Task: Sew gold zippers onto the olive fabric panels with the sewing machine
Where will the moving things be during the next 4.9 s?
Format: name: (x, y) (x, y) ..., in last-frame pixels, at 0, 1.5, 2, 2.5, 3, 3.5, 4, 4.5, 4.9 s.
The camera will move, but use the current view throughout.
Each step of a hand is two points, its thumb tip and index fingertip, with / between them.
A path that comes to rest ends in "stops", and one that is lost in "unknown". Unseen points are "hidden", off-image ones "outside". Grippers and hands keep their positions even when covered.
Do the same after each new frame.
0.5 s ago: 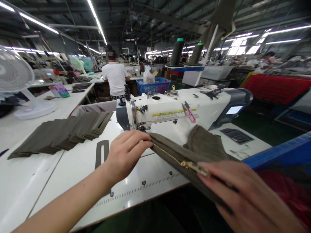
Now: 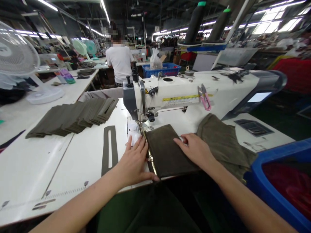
olive slotted fabric strip: (110, 150) (110, 150) (109, 153) (117, 179) (127, 157) (147, 160) (146, 162) (142, 153) (148, 161)
left hand: (159, 178)/(149, 141) (150, 178)/(148, 140) (119, 187)/(115, 145) (99, 204)/(120, 171) (117, 146)/(123, 142) (140, 145)/(144, 141) (141, 144)/(144, 140) (139, 144)/(147, 136) (140, 145)/(146, 140)
right hand: (177, 139)/(182, 138) (153, 153)/(145, 156) (154, 143)/(148, 135) (154, 143)/(148, 135) (150, 149)/(144, 139) (153, 148)/(144, 139) (147, 144)/(142, 133) (147, 142)/(144, 130) (150, 148)/(145, 135)

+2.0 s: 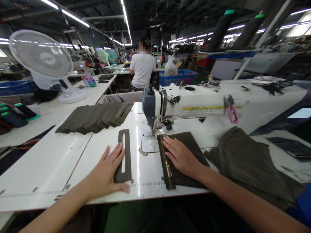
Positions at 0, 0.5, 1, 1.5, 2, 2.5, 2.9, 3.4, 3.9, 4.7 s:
olive slotted fabric strip: (123, 155) (130, 182) (140, 163) (162, 167) (165, 163) (166, 154) (169, 164) (162, 165) (160, 156) (160, 155)
left hand: (132, 193)/(130, 148) (112, 206)/(135, 176) (132, 150)/(137, 146) (154, 151)/(159, 148) (156, 151)/(158, 147) (153, 150)/(162, 143) (154, 151)/(160, 146) (155, 153)/(159, 149) (154, 146)/(158, 143) (154, 144)/(158, 141)
right hand: (169, 151)/(162, 142) (169, 151)/(162, 141) (164, 157)/(159, 146) (167, 157)/(159, 146) (161, 152)/(157, 139) (162, 150)/(159, 137) (164, 156)/(160, 142) (167, 158)/(156, 146) (165, 151)/(156, 141) (165, 149)/(157, 139)

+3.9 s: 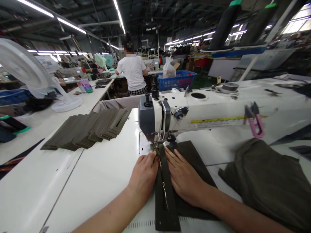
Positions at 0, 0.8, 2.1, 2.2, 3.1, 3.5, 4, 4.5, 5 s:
olive fabric panel with gold zipper: (187, 180) (187, 178) (185, 168) (186, 170) (188, 166) (184, 156) (181, 150) stops
olive slotted fabric strip: (165, 184) (165, 184) (161, 170) (161, 170) (163, 166) (162, 157) (160, 152) (158, 154) (158, 151)
left hand: (156, 165)/(160, 160) (156, 163)/(160, 158) (152, 172)/(160, 164) (153, 173)/(161, 166) (160, 173)/(162, 168) (159, 163)/(162, 160) (151, 157)/(158, 154) (158, 166)/(156, 168) (162, 169)/(162, 170)
right hand: (169, 172)/(157, 159) (169, 170)/(159, 155) (168, 207)/(161, 202) (168, 205)/(159, 198) (168, 196)/(162, 192) (165, 181)/(160, 181) (161, 169)/(158, 170) (163, 152)/(160, 154) (165, 149)/(164, 152)

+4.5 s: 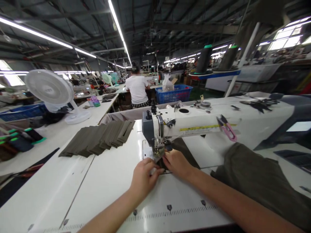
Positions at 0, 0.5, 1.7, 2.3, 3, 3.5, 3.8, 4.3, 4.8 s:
olive fabric panel with gold zipper: (179, 154) (178, 154) (179, 155) (179, 154) (178, 150) (176, 147) stops
left hand: (159, 167)/(158, 170) (162, 169)/(163, 172) (163, 173)/(163, 175) (158, 174)/(162, 171) (158, 164)/(159, 165) (156, 159)/(159, 158) stops

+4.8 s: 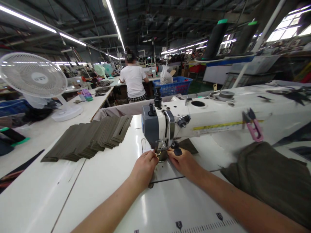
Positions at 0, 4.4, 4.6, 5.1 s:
olive fabric panel with gold zipper: (181, 148) (192, 171) (189, 171) (188, 169)
olive slotted fabric strip: (162, 154) (186, 156) (184, 154) (184, 152)
right hand: (170, 155)/(167, 160) (185, 134)/(184, 135) (175, 169)/(176, 170) (167, 167)/(163, 161)

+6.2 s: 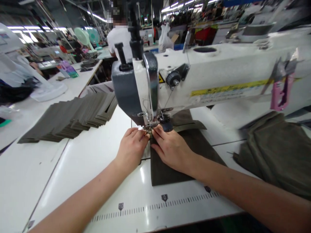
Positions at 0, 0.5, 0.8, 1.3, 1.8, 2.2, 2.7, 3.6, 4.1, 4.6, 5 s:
olive fabric panel with gold zipper: (179, 146) (177, 144) (177, 142) (173, 156) (163, 186) (164, 184) (179, 166) (180, 165) stops
olive slotted fabric strip: (177, 127) (176, 126) (174, 125) (167, 138) (174, 169) (172, 165) (170, 153) (158, 170) (160, 170) stops
left hand: (149, 140)/(150, 139) (146, 139)/(148, 139) (145, 137)/(148, 139) (138, 153)/(147, 150) (153, 159)/(160, 159) (154, 159)/(158, 155) (150, 140)/(149, 141) (148, 160)/(156, 151) (146, 162)/(153, 153) (144, 159)/(153, 147) (143, 158)/(153, 146)
right hand: (154, 144)/(151, 134) (154, 137)/(151, 136) (154, 135)/(151, 136) (186, 146)/(178, 135) (177, 172)/(186, 186) (176, 168)/(188, 186) (132, 188)/(138, 165) (183, 122)/(174, 122) (184, 122)/(185, 123) (157, 150)/(152, 137) (156, 151)/(151, 136)

